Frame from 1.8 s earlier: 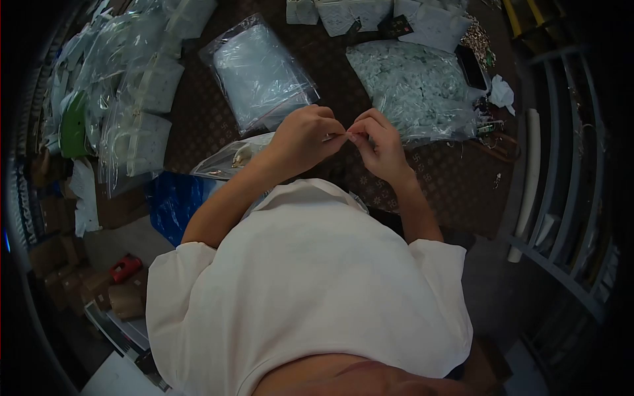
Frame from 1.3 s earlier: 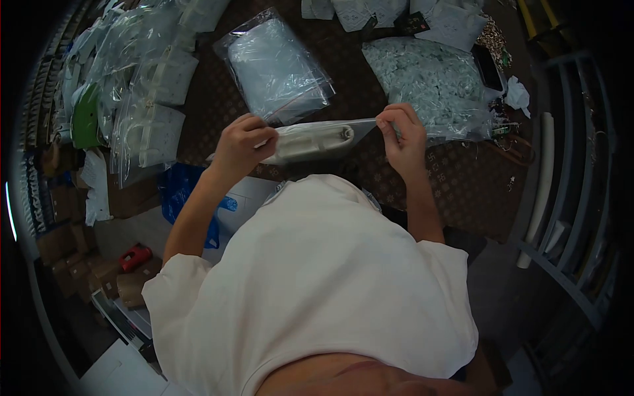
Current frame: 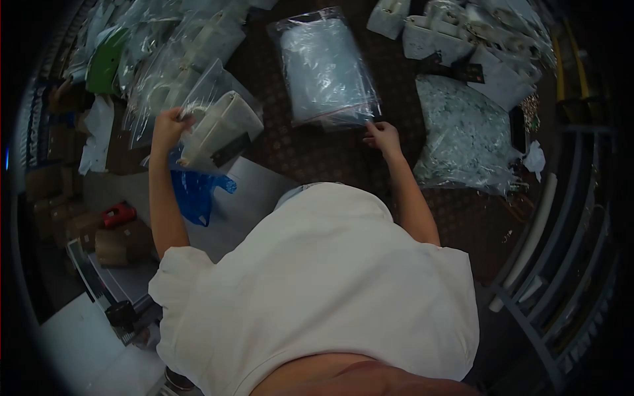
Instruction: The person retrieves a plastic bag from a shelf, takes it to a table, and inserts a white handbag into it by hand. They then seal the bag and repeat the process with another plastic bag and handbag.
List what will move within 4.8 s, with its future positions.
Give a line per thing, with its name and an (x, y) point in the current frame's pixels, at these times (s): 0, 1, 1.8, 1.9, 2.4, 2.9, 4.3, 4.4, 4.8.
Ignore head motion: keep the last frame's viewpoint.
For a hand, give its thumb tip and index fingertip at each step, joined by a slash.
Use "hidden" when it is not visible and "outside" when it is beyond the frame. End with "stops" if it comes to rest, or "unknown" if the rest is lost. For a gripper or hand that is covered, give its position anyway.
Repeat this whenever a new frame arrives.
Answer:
white handbag in clear zip bag: (220, 129) (190, 115) stops
clear plastic zip bag: (327, 74) (333, 86) (340, 105) (338, 95) (330, 95) (325, 100) (274, 47) (276, 52) (279, 71)
white handbag: (388, 17) (388, 17) (388, 17) (388, 17) (388, 17) (388, 17) (355, 41) (348, 87) (350, 118)
left hand: (192, 120)/(191, 117) (310, 108)/(311, 100) (327, 67)/(324, 68) (325, 71)/(317, 67) (352, 130)/(352, 122) (337, 109)/(336, 104) (234, 25)/(232, 30) (251, 28)/(250, 30) (250, 54)/(249, 54)
right hand: (366, 124)/(367, 131) (386, 116)/(386, 114) (384, 124)/(378, 125) (374, 126)/(374, 132) (356, 123)/(356, 133) (385, 91)/(388, 96) (391, 41)/(386, 42) (388, 83)/(381, 84) (375, 123)/(372, 123)

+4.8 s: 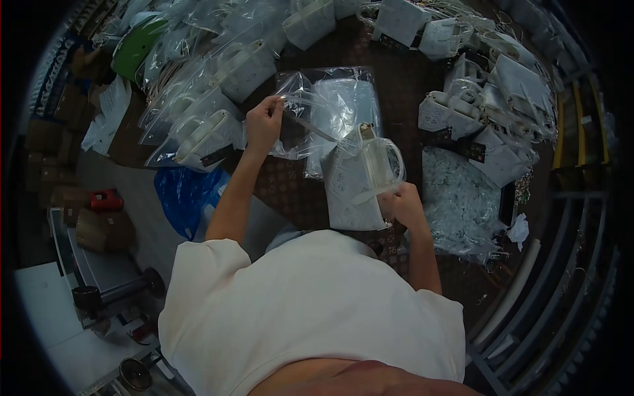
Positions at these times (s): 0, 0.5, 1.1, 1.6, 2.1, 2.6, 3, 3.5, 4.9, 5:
clear plastic zip bag: (302, 119) (288, 138) (284, 137) (277, 136) (306, 153) (338, 220) (350, 223) (347, 227) (369, 244) (344, 236)
white handbag: (360, 183) (334, 159) (325, 154) (319, 148) (327, 150) (334, 224) (345, 226) (345, 230) (369, 239) (338, 229)
left hand: (284, 100)/(282, 100) (303, 149)/(304, 142) (291, 184)/(285, 176) (286, 173)/(278, 172) (325, 194)/(320, 189) (309, 183)/(308, 181) (304, 199)/(308, 203) (296, 206)/(299, 209) (370, 238)/(386, 223) (388, 253)/(400, 241)
right hand: (381, 192)/(379, 191) (359, 169)/(355, 164) (341, 170)/(338, 159) (339, 162)/(333, 152) (339, 173)/(337, 167) (365, 230)/(358, 214) (395, 222)/(396, 214) (405, 224)/(406, 221) (407, 256)/(411, 255) (409, 257)/(412, 255)

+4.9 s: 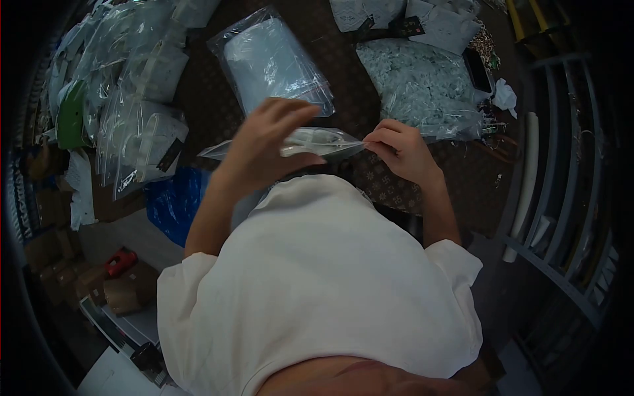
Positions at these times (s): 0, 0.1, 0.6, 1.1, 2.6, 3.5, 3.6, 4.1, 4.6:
clear plastic zip bag: (302, 146) (261, 148) (263, 147) (310, 141) (171, 132) stops
white handbag: (309, 145) (264, 148) (267, 147) (313, 142) (182, 130) stops
clear plastic zip bag: hidden hidden hidden hidden (265, 70) (374, 112) (361, 112) (269, 86) (290, 82)
left hand: (307, 142)/(313, 116) (343, 152)/(349, 133) (360, 146)/(363, 143) (282, 141)/(282, 139) (159, 137)/(143, 124) (352, 97)/(347, 76) (337, 91)/(333, 83) (232, 79)/(234, 79) (238, 65)/(211, 49)
right hand: (370, 148)/(373, 145) (372, 148)/(374, 143) (372, 141)/(374, 139) (393, 129)/(392, 128) (312, 109)/(308, 104) (390, 43)/(364, 45) (375, 48)/(344, 50) (308, 104)/(320, 75) (315, 97)/(317, 100)

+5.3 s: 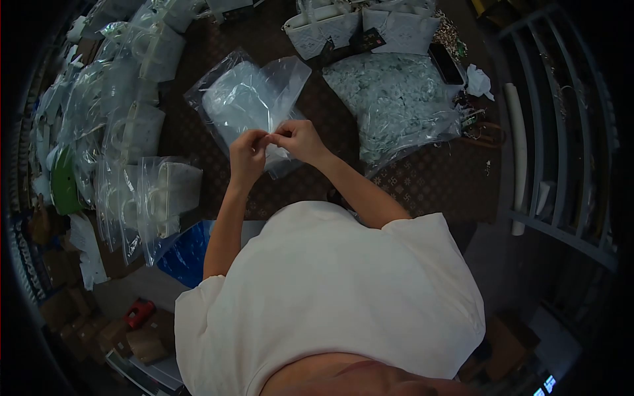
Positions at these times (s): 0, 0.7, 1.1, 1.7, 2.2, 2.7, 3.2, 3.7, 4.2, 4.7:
clear plastic zip bag: (267, 111) (271, 123) (244, 128) (247, 109) (210, 100) (219, 100) (205, 126) (216, 129) (272, 108) (292, 187)
white handbag: hidden hidden hidden outside outside (261, 140) (257, 135) (254, 142) (273, 111) (286, 201)
left hand: (261, 135)/(262, 132) (242, 146)/(237, 145) (184, 103)/(195, 111) (186, 107)/(196, 116) (174, 97)/(177, 103) (241, 123)/(238, 116) (233, 165)/(226, 150) (260, 142)/(257, 132) (276, 172)/(268, 171) (250, 201)/(245, 188)
right hand: (270, 142)/(277, 142) (320, 85)/(327, 76) (286, 175)/(278, 166) outside (341, 43)/(333, 49) (301, 166)/(294, 170) (289, 157)/(282, 162) (271, 181)/(269, 186) (292, 164)/(290, 159) (322, 191)/(327, 182)

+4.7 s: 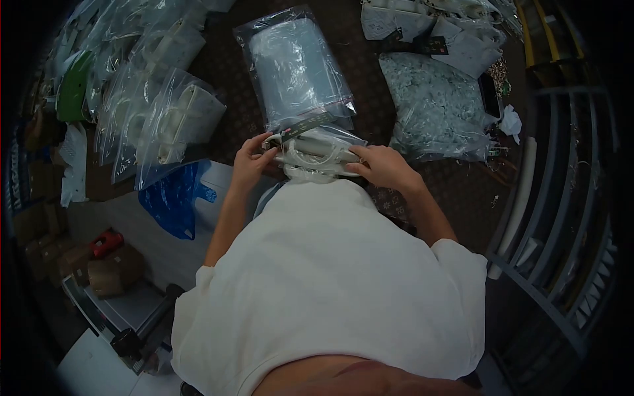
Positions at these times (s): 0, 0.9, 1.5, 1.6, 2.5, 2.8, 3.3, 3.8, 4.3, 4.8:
clear plastic zip bag: (317, 151) (313, 149) (317, 151) (318, 150) (315, 152) (318, 154) (306, 158) (278, 158) (332, 160) (312, 152)
white handbag: (319, 158) (317, 146) (319, 150) (321, 149) (314, 152) (317, 152) (307, 158) (284, 157) (334, 161) (312, 153)
left hand: (275, 149)/(273, 135) (225, 160)/(232, 144) (288, 169)/(276, 163) (283, 168)/(272, 163) (236, 158)/(234, 141) (232, 159)/(237, 150) (253, 146)/(255, 121) (374, 164)/(376, 160) (322, 157)/(326, 153) (222, 166)/(222, 159)
right hand: (354, 162)/(359, 156) (394, 156)/(398, 141) (377, 146)/(379, 144) (378, 146)/(380, 144) (400, 144)/(404, 130) (394, 172)/(390, 147) (380, 164)/(381, 161) (386, 162)/(388, 160) (391, 153)/(391, 152) (404, 140)/(404, 139)

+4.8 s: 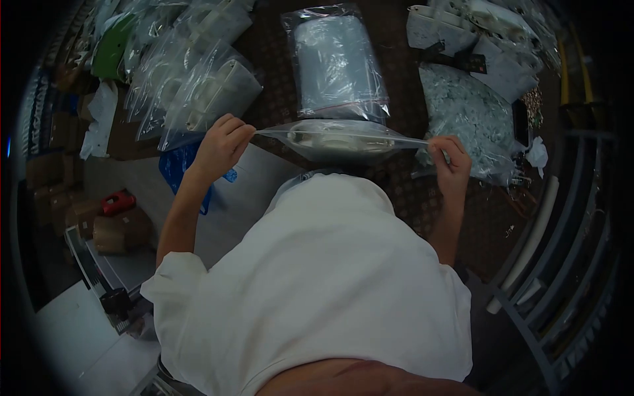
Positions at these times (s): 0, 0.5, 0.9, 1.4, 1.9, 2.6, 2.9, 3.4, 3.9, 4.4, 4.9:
clear plastic zip bag: (342, 140) (350, 121) (269, 2) (247, 11) (238, 20) stops
white handbag: (342, 142) (347, 130) (268, 10) (254, 16) (248, 21) stops
clear plastic zip bag: hidden hidden hidden (337, 66) (351, 91) (363, 85) (336, 87) (330, 98) (352, 78) (342, 87) (335, 84)
left hand: (250, 138)/(251, 132) (327, 104)/(328, 92) outside (255, 1)/outside (359, 113)/(363, 93) (336, 56)/(339, 61) (318, 56)/(326, 59) (312, 58)/(320, 60) (345, 89)/(334, 77) (286, 84)/(291, 84) (355, 118)/(357, 105)
right hand: (433, 146)/(433, 145) (442, 123)/(440, 115) (420, 114)/(420, 109) (367, 130)/(373, 119) (394, 118)/(400, 121) (406, 115)/(402, 88) (380, 110)/(369, 98) (372, 103)/(358, 104) (359, 90)/(357, 101) (384, 108)/(378, 114) (353, 110)/(352, 117)

